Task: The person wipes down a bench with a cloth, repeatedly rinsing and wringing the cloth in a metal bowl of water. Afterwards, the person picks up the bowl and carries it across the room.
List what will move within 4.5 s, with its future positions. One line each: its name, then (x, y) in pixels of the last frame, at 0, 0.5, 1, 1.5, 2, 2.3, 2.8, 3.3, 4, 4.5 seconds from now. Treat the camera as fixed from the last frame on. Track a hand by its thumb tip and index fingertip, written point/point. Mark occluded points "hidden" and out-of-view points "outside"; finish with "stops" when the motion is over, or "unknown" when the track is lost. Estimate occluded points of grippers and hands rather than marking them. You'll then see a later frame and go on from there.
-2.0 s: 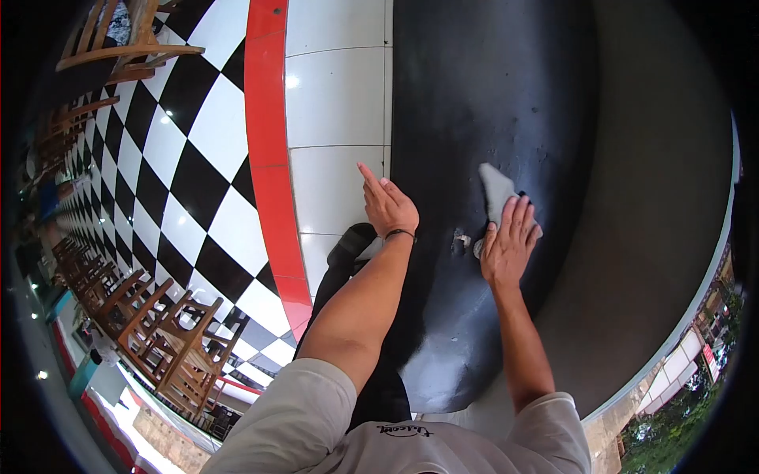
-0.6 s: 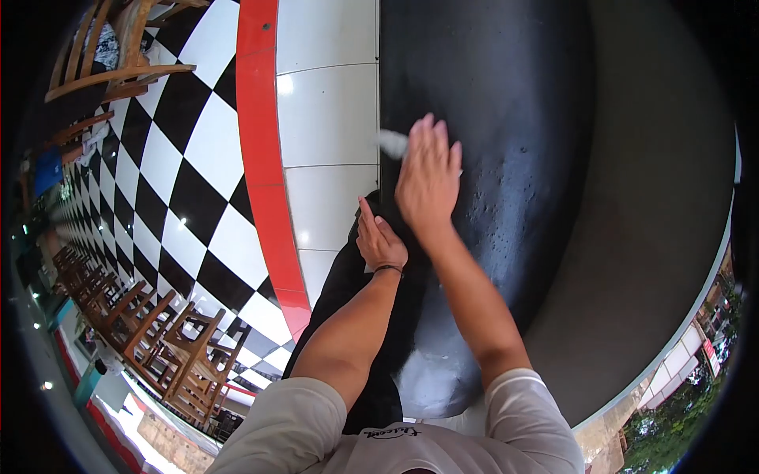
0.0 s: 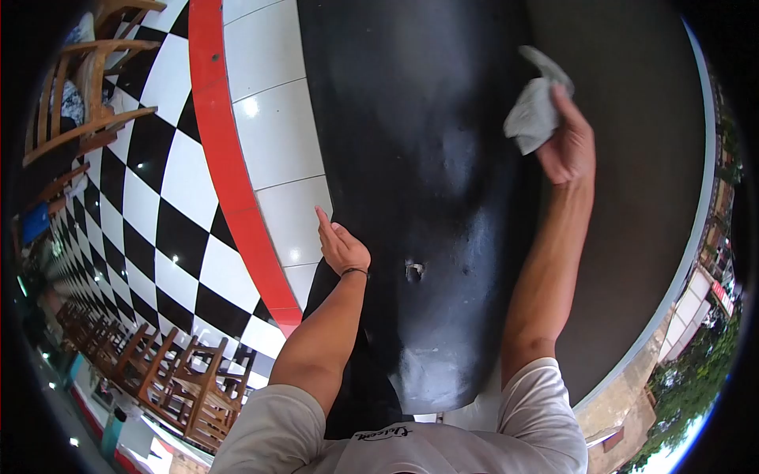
gray cleaning cloth: (536, 107) (493, 155) (507, 95) (549, 94) (502, 163) (527, 124) (576, 99) (510, 126) (466, 153) (487, 57)
right hand: (564, 88)/(546, 76) (464, 177)/(511, 152) (490, 92)/(536, 84) (585, 89)/(577, 88) (504, 196)/(503, 177) (556, 123)/(552, 114) (584, 81)/(608, 83) (530, 123)/(556, 133) (457, 188)/(497, 149) (468, 56)/(509, 42)

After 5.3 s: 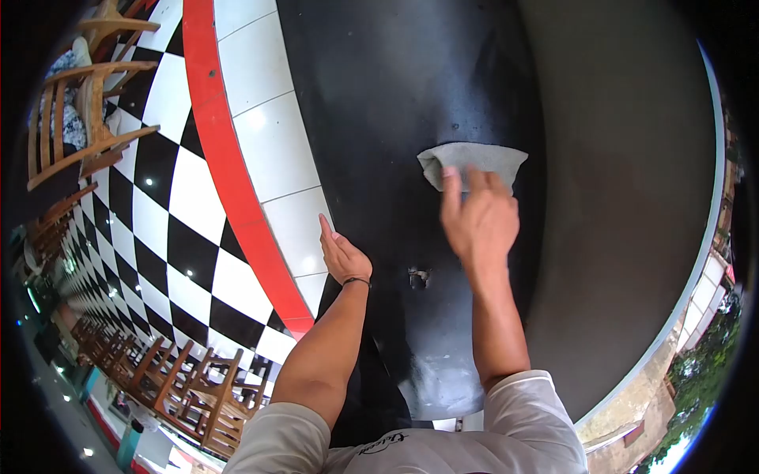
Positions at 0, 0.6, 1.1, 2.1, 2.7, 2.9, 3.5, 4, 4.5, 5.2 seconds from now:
gray cleaning cloth: (471, 162) (385, 132) (345, 130) (475, 35) outside (486, 14) outside outside outside outside
left hand: (334, 232)/(319, 213) (335, 235)/(320, 217) (335, 233)/(321, 215) (334, 232)/(327, 216) (332, 228)/(322, 213) (292, 191)/(284, 183) (292, 88)/(298, 99) (294, 89)/(298, 103) (294, 89)/(299, 101) (296, 89)/(298, 96)
right hand: (447, 182)/(475, 173) (371, 145)/(397, 97) (325, 166)/(324, 115) (459, 32)/(502, 21) (388, 7)/outside (465, 12)/(509, 4) outside (310, 18)/outside outside outside

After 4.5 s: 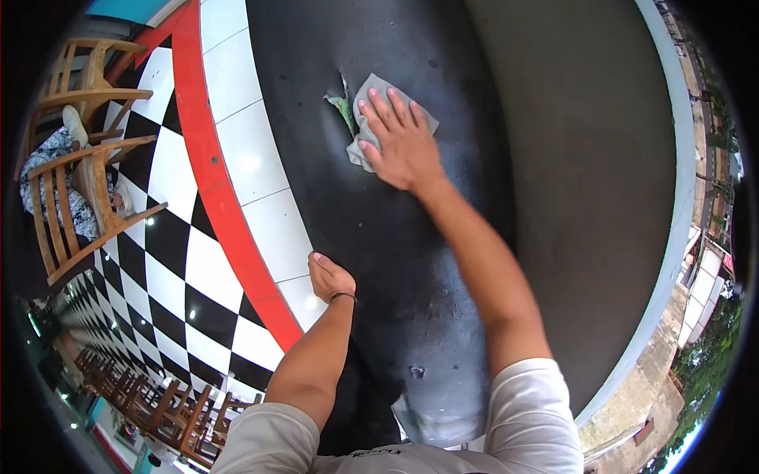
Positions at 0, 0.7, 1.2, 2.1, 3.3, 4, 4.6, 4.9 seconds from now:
gray cleaning cloth: (384, 121) (424, 43) (473, 144) (506, 258) (493, 79) (478, 39) outside outside
left hand: (316, 254)/(318, 253) (317, 255)/(317, 251) (319, 255)/(318, 252) (317, 254)/(312, 255) (320, 256)/(314, 252) (259, 50)/(259, 70) stops
right hand: (367, 142)/(375, 98) (413, 42)/(440, 16) (459, 158)/(495, 141) (508, 272)/(513, 260) (490, 100)/(494, 88) (477, 59)/(477, 49) outside outside

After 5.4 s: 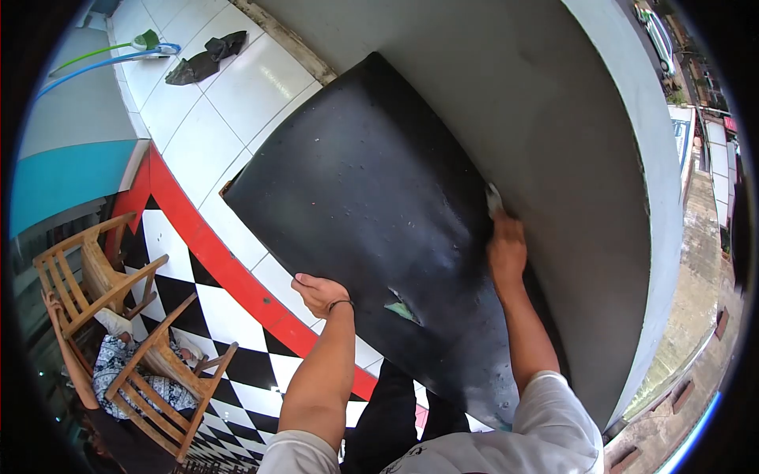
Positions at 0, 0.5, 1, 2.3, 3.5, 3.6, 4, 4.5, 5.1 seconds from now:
gray cleaning cloth: (495, 201) (379, 80) (508, 226) outside (602, 434) (603, 439) (610, 443) (612, 452) (618, 454)
left hand: (297, 275)/(302, 279) (297, 276)/(303, 280) (298, 275)/(299, 279) (420, 442)/(411, 438) outside/(462, 473) (475, 470)/(473, 465) (601, 462)/(612, 454) (619, 448)/(618, 446) (620, 457)/(620, 450)
right hand: (500, 230)/(497, 216) (348, 73)/(348, 71) (506, 250)/(507, 245) outside (604, 435)/(604, 433) (606, 439)/(606, 436) (610, 446)/(613, 440) (617, 454)/(619, 451) (619, 455)/(622, 453)

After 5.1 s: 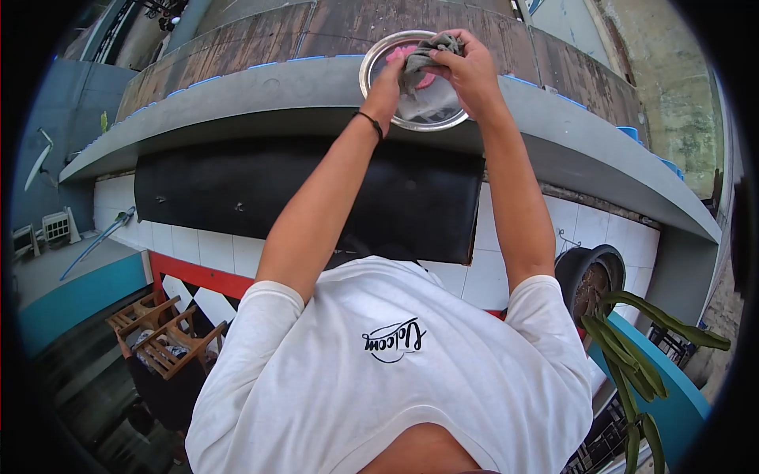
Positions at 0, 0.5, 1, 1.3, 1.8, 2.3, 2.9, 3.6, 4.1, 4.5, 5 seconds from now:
gray cleaning cloth: (427, 57) (431, 67) (427, 70) (411, 58) (428, 25) (437, 53) (478, 212) (438, 190) (273, 191) (226, 226) (180, 214)
left hand: (406, 48)/(422, 52) (423, 46)/(427, 42) (397, 38)/(398, 48) (392, 37)/(396, 51) (426, 26)/(422, 39) (421, 91)/(414, 63) (345, 236)/(342, 226) (296, 264)/(287, 254) (240, 284)/(234, 272) (200, 312)/(200, 312) (165, 280)/(170, 279)
right hand: (431, 52)/(433, 41) (433, 43)/(421, 49) (413, 38)/(413, 47) (405, 49)/(403, 52) (426, 32)/(435, 37) (435, 66)/(438, 40) (481, 208)/(487, 201) (427, 200)/(432, 183) (265, 204)/(265, 189) (220, 213)/(223, 215) (176, 213)/(177, 211)

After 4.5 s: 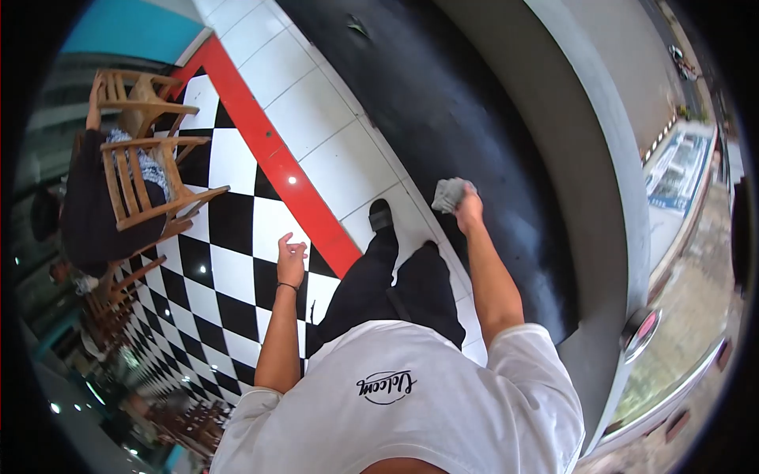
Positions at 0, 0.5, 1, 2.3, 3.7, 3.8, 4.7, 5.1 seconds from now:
gray cleaning cloth: (449, 196) (427, 115) outside outside outside outside outside outside
left hand: (303, 244)/(291, 235) (300, 158)/(298, 157) (292, 89)/(292, 94) (287, 87)/(277, 91) (307, 104)/(297, 104) (300, 117)/(290, 117) (309, 114)/(300, 114) (306, 105)/(296, 108)
right hand: (466, 182)/(454, 178) (424, 107)/(423, 102) outside outside outside outside (335, 7)/outside (382, 1)/outside

